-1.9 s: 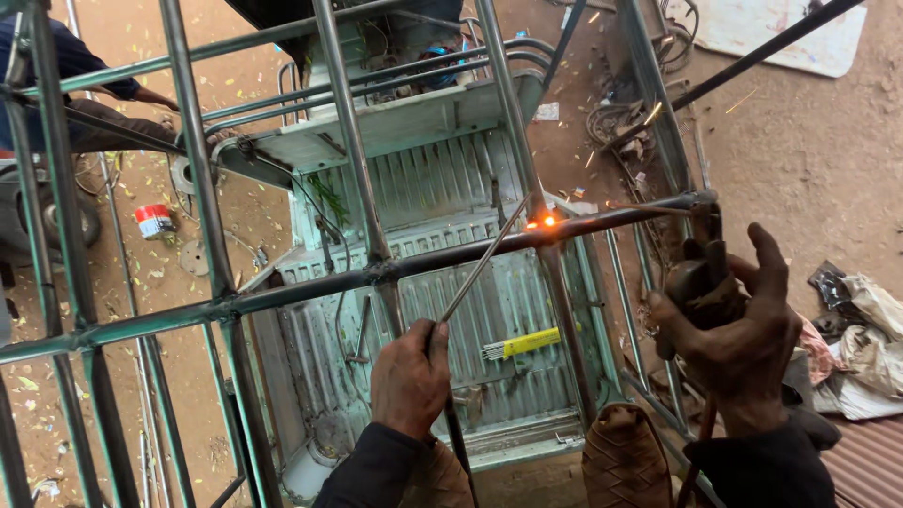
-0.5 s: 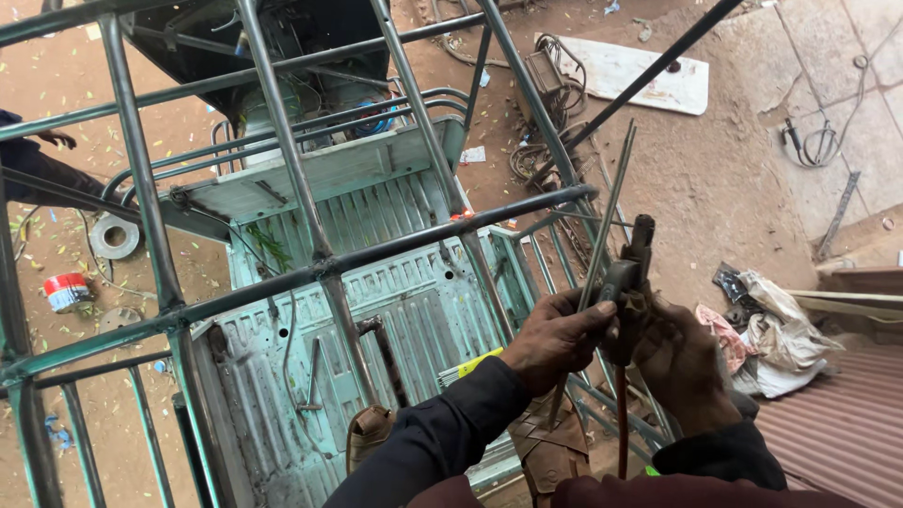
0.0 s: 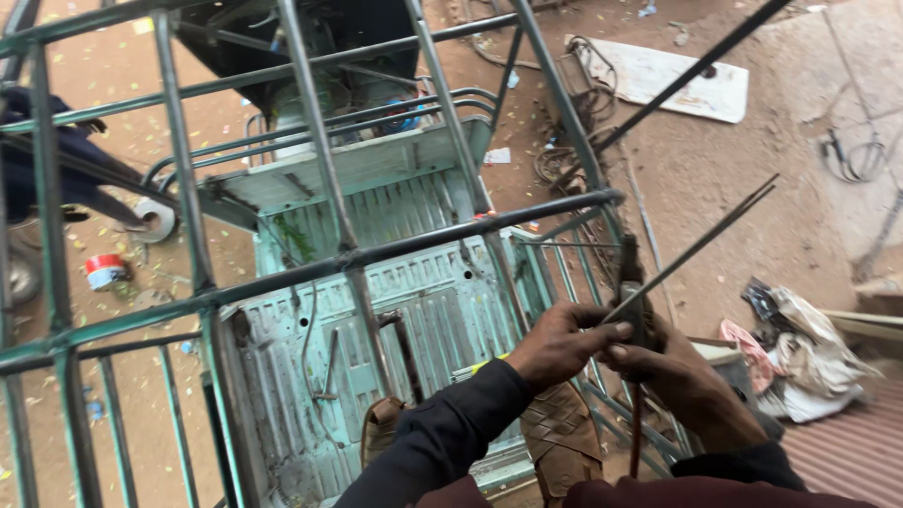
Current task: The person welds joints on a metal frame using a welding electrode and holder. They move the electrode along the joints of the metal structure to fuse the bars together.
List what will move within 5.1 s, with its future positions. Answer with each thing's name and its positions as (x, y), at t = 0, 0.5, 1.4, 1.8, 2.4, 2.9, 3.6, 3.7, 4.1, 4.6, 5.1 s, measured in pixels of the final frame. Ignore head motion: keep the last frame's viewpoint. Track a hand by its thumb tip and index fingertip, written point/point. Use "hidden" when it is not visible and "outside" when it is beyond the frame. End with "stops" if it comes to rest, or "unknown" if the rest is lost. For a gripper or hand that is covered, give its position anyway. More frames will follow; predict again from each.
black welding electrode holder: (631, 310) (650, 216) (579, 280) (557, 281) (555, 280) (547, 294) stops
thin welding rods: (687, 254) (448, 230) (431, 276) (428, 270) (428, 265) (431, 272) (427, 283) (428, 285) (426, 289) (434, 275) (430, 284)
left hand: (623, 327)/(628, 330) (416, 299)/(428, 299) (401, 332)/(399, 331) (402, 329)/(400, 332) (402, 327)/(402, 326) (404, 331)/(404, 329) (406, 332)/(404, 325) (406, 331)/(404, 331) stops
right hand: (615, 351)/(611, 335) (606, 261)/(651, 217) (583, 318)/(591, 248) (562, 316)/(573, 254) (556, 315)/(572, 253) (553, 326)/(559, 266) (539, 315)/(541, 272) (539, 313)/(534, 278) (542, 322)/(549, 269) (545, 320)/(558, 261) (546, 322)/(551, 269)

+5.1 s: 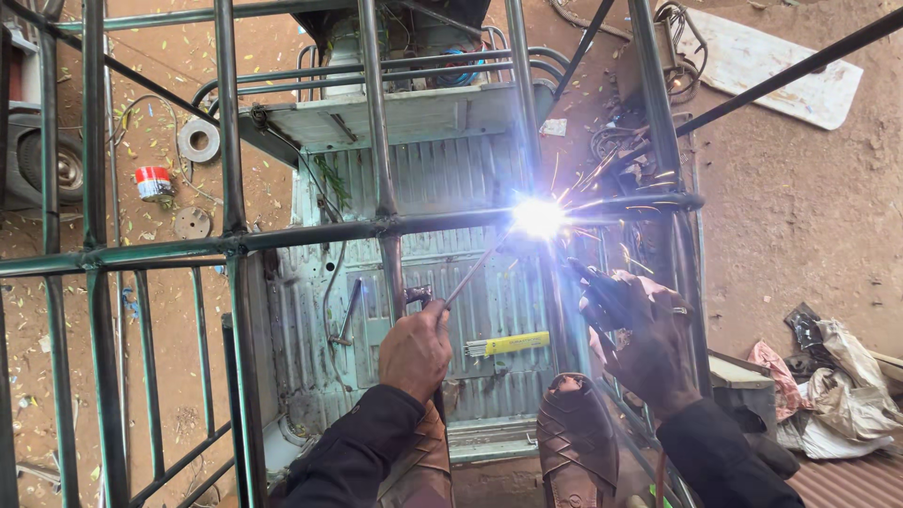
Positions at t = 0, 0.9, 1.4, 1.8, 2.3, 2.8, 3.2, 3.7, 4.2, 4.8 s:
thin welding rods: (477, 267) (481, 260) (482, 261) (482, 258) (473, 272) (481, 261) (478, 262) (482, 260) (484, 256) (465, 284)
right hand: (595, 330)/(614, 277) (594, 328)/(626, 272) (598, 326)/(628, 272) (599, 328)/(633, 271) (599, 330)/(614, 283) (597, 328)/(633, 271) (592, 326)/(609, 278) (602, 324)/(644, 272) (596, 328)/(633, 270) (597, 323)/(613, 281)

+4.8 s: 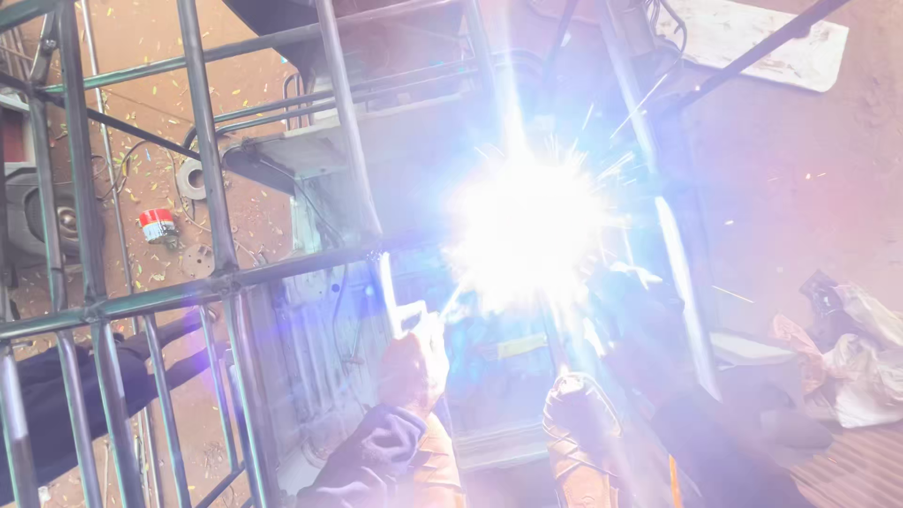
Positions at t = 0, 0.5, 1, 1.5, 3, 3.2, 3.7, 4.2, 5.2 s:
black welding electrode holder: (610, 299) (661, 273) (677, 281) (633, 307) (611, 295) stops
thin welding rods: (457, 296) (455, 235) (388, 186) (512, 234) (534, 236) (533, 235) (524, 246) (532, 236) (535, 238)
left hand: (439, 327)/(439, 326) (401, 302)/(400, 297) (276, 239)/(257, 248) (456, 280)/(445, 285) (492, 275)/(479, 287) stops
right hand: (592, 320)/(600, 278) (617, 303)/(683, 254) (610, 298)/(707, 265) (580, 314)/(670, 293) (566, 309)/(644, 281) (564, 309)/(643, 282) (569, 308)/(628, 272) (572, 304)/(661, 279) (568, 310)/(654, 284)

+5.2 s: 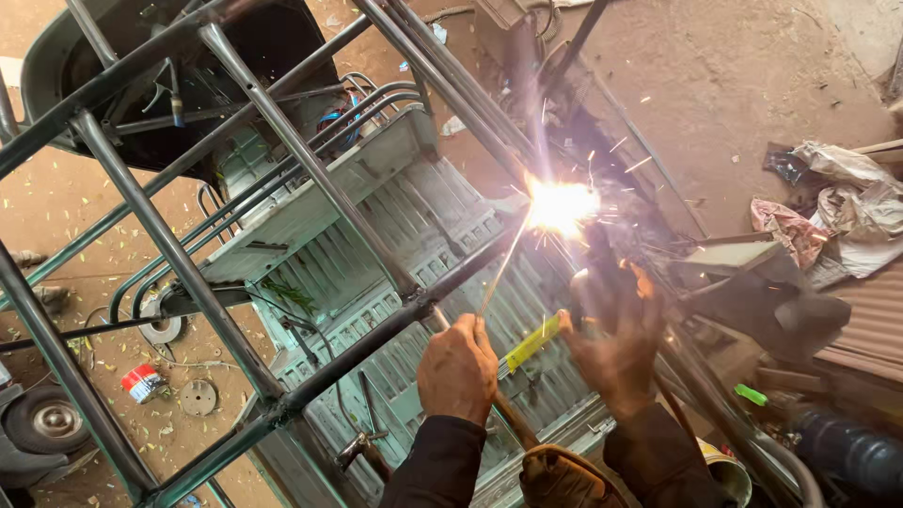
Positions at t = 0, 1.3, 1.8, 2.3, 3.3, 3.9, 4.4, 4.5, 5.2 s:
black welding electrode holder: (597, 285) (596, 288) (591, 288) (599, 285) (595, 285) (585, 288) (640, 255) (640, 255) (593, 264)
thin welding rods: (502, 267) (491, 297) (504, 265) (506, 263) (506, 263) (497, 273) (503, 266) stops
right hand: (562, 318)/(628, 263) (563, 315)/(614, 265) (558, 318)/(608, 268) (562, 315)/(626, 264) (560, 316)/(623, 261) (553, 317)/(615, 262) (594, 284)/(661, 232) (596, 280)/(665, 225) (557, 298)/(614, 247)

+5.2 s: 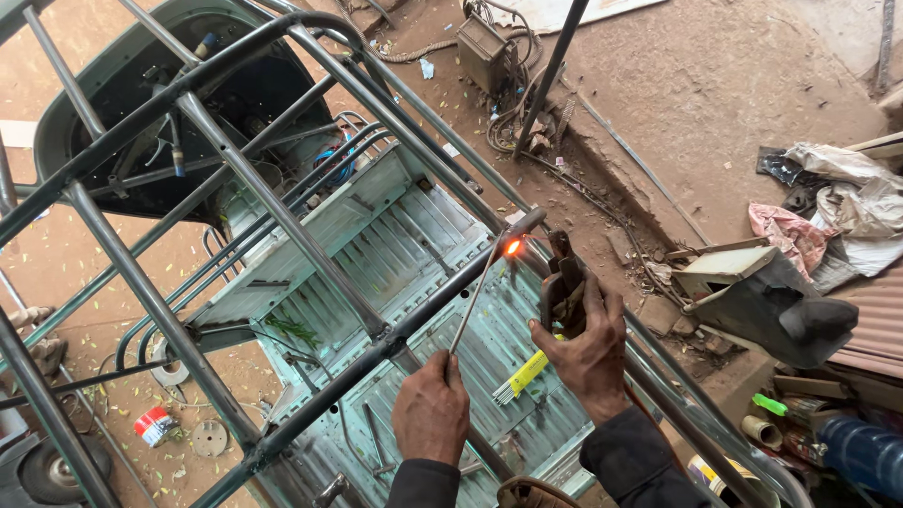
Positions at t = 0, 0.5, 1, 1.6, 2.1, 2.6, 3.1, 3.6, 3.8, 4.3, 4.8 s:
black welding electrode holder: (563, 289) (556, 290) (571, 281) (575, 258) (567, 265) stops
right hand: (531, 324)/(582, 272) (527, 326)/(574, 270) (538, 313)/(590, 259) (552, 300)/(586, 238) (545, 299)/(576, 246) (545, 303)/(588, 233) (547, 305)/(630, 217) (551, 305)/(630, 214) (552, 308)/(631, 217) (543, 305)/(626, 211) (550, 304)/(632, 214)

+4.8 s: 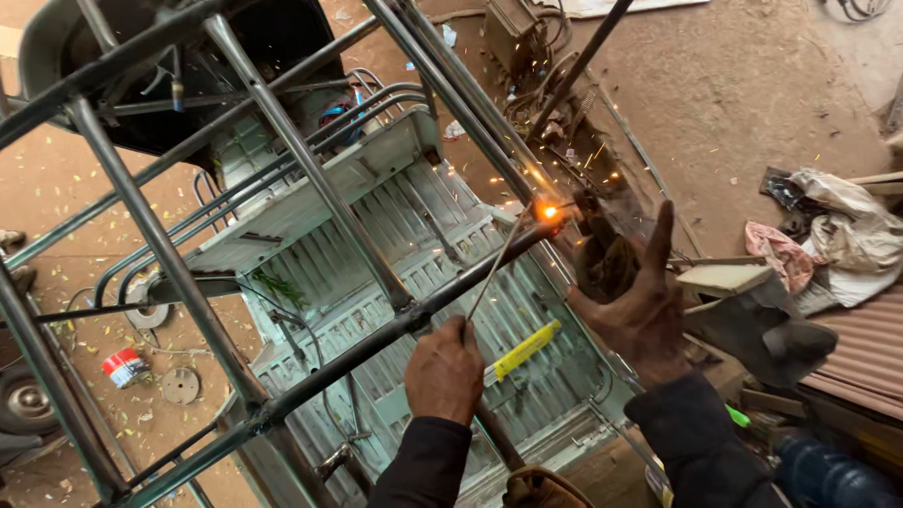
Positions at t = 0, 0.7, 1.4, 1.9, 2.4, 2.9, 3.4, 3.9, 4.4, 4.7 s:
thin welding rods: (497, 264) (495, 265) (499, 265) (490, 284) (499, 267) stops
right hand: (576, 287)/(681, 203) (567, 283)/(668, 196) (572, 292)/(675, 202) (572, 292)/(678, 206) (570, 295)/(674, 207) (570, 293)/(674, 205) (571, 299)/(675, 211) (567, 293)/(667, 208) (569, 296)/(670, 211) (563, 298)/(658, 210)

